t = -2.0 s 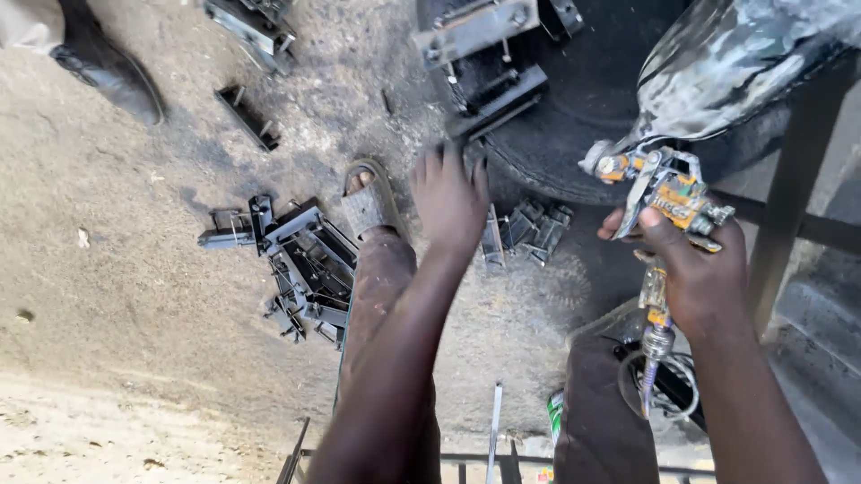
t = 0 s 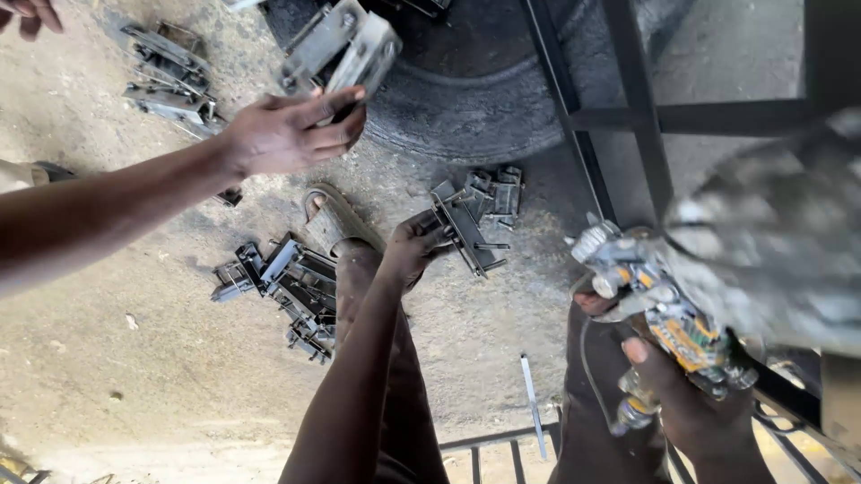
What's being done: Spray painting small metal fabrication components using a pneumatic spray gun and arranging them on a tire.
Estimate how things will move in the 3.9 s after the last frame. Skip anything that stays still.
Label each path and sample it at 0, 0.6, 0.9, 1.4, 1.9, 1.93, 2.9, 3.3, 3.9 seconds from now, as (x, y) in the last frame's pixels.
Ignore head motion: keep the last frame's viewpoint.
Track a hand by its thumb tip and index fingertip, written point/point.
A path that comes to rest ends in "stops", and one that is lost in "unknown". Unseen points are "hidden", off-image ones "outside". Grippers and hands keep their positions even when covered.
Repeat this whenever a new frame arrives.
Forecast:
paint-spattered pneumatic spray gun: (700, 289) (733, 269) (688, 279) (728, 268) (764, 211) (769, 210) (678, 302) (735, 294) (775, 214)
steel angle bracket with thin bolts: (465, 231) (513, 165) (512, 157) (512, 162) (526, 183) (527, 181) (511, 165) (499, 158) (530, 188)
left hand: (323, 102)/(361, 99) (485, 178)/(494, 147) (485, 168)/(492, 136) (483, 169)/(492, 140) (501, 184)/(502, 152) (502, 184)/(507, 153) (486, 170)/(497, 137) (476, 164)/(483, 136) (503, 197)/(512, 180)
right hand: (626, 337)/(627, 313) (649, 329)/(624, 334) (659, 356)/(630, 342) (662, 339)/(646, 340) (682, 299)/(652, 307) (685, 301)/(656, 309) (650, 385)/(638, 363) (668, 371)/(658, 363) (692, 300)/(663, 310)

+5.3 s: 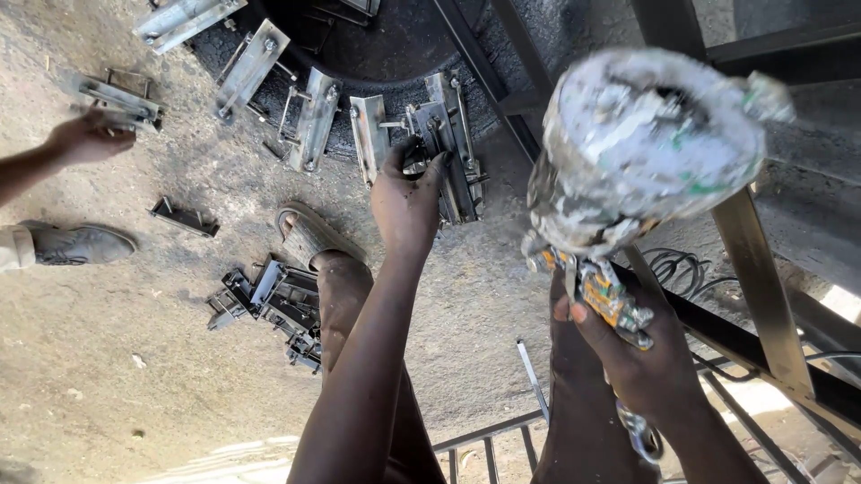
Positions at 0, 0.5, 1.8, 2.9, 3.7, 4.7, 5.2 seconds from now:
paint-spattered pneumatic spray gun: (605, 222) (613, 205) (513, 133) (539, 151) (552, 121) (585, 195) (581, 144)
steel angle bracket with thin bolts: (445, 164) (447, 165) (453, 121) stops
small dark metal clamp: hidden hidden hidden (229, 284) (299, 246) (426, 238) (423, 236)
left hand: (447, 154)/(415, 138) (447, 156)/(421, 143) (303, 320)/(284, 315) (248, 294)/(231, 297) (304, 237)/(304, 228) (434, 236)/(435, 235) (430, 232)/(430, 230)
right hand: (578, 306)/(563, 312) (578, 290)/(565, 290) (512, 203)/(508, 217) (531, 213)/(533, 224) (530, 196)/(529, 204) (568, 257)/(561, 265) (551, 216)/(554, 203)

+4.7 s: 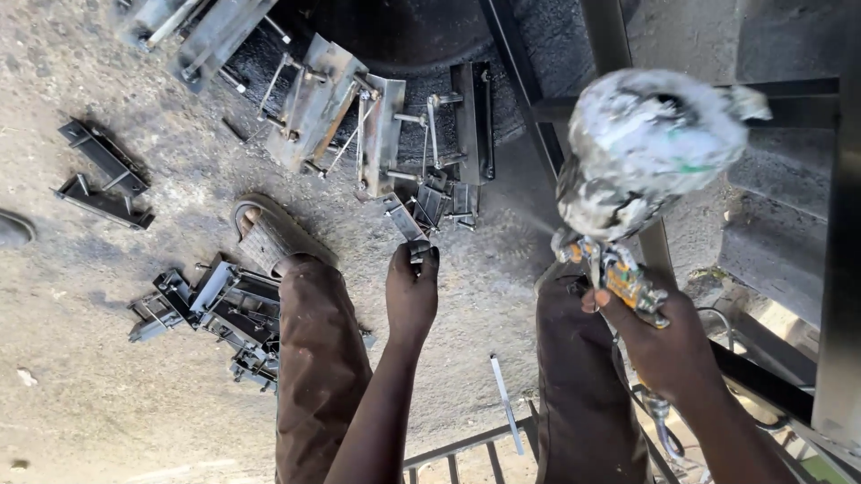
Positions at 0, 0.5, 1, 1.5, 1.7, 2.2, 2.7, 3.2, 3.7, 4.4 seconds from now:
paint-spattered pneumatic spray gun: (623, 222) (639, 165) (581, 181) (542, 198) (548, 156) (491, 203) (512, 126) (538, 145) (525, 153) (540, 175)
small dark metal clamp: (418, 251) (415, 249) (379, 234) (351, 230) (342, 229) (299, 222) (299, 222) (310, 227) (304, 227) (313, 236)
left hand: (429, 250)/(428, 249) (426, 246)/(422, 243) (389, 231)/(387, 226) (360, 226)/(361, 222) (351, 222)/(353, 218) (304, 210)/(312, 205) (304, 214)/(311, 207) (317, 220)/(322, 210) (309, 219)/(313, 213) (327, 240)/(324, 231)
right hand: (601, 291)/(588, 298) (597, 245)/(594, 229) (540, 260)/(537, 250) (515, 271)/(514, 268) (507, 236)/(501, 222) (471, 284)/(476, 274) (472, 204)/(464, 222) (495, 228)/(487, 235) (474, 232)/(465, 230) (493, 254)/(486, 245)

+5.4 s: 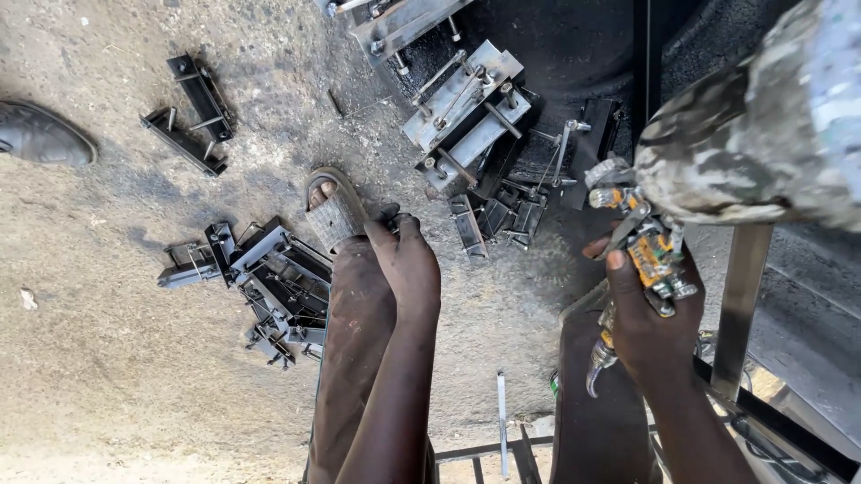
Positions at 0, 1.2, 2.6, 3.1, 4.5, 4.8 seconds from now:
paint-spattered pneumatic spray gun: (679, 202) (694, 205) (831, 222) outside (849, 267) outside
steel angle bracket with thick bolts: (475, 140) (475, 140) (508, 160) (565, 130) (542, 97) (514, 128)
left hand: (402, 222)/(393, 211) (456, 121)/(443, 97) (500, 163)/(494, 139) (568, 134)/(557, 86) (531, 107)/(522, 73) (502, 132)/(500, 117)
right hand: (616, 248)/(608, 240) (642, 281)/(614, 283) (746, 299)/(710, 290) (837, 327)/(782, 333) (774, 356)/(732, 361) (829, 332)/(766, 341)

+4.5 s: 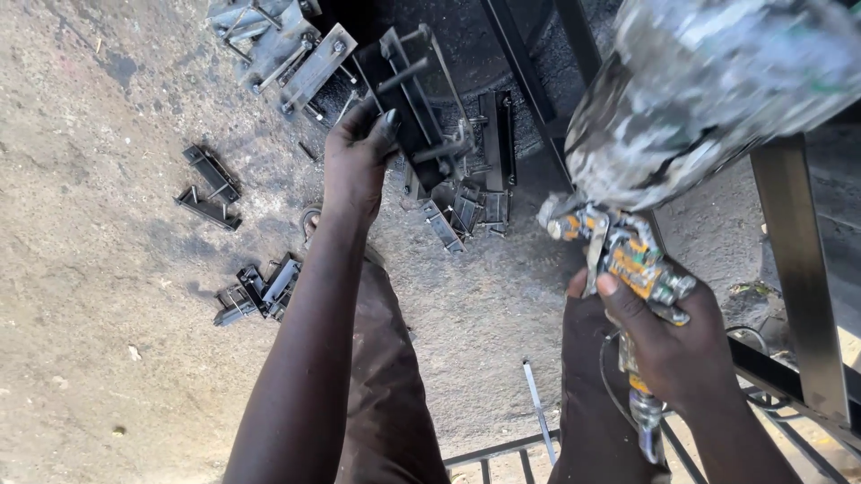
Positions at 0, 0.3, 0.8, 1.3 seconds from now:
paint-spattered pneumatic spray gun: (646, 188) (664, 163) (666, 169) (684, 170)
steel angle bracket with thick bolts: (410, 110) (410, 138) (456, 152) (464, 158)
left hand: (395, 121)/(389, 96) (397, 144)/(393, 133) (451, 149)/(457, 142) (462, 157)/(483, 158)
right hand: (602, 278)/(579, 291) (610, 247)/(582, 266) (616, 252)/(588, 268) (642, 262)/(610, 274)

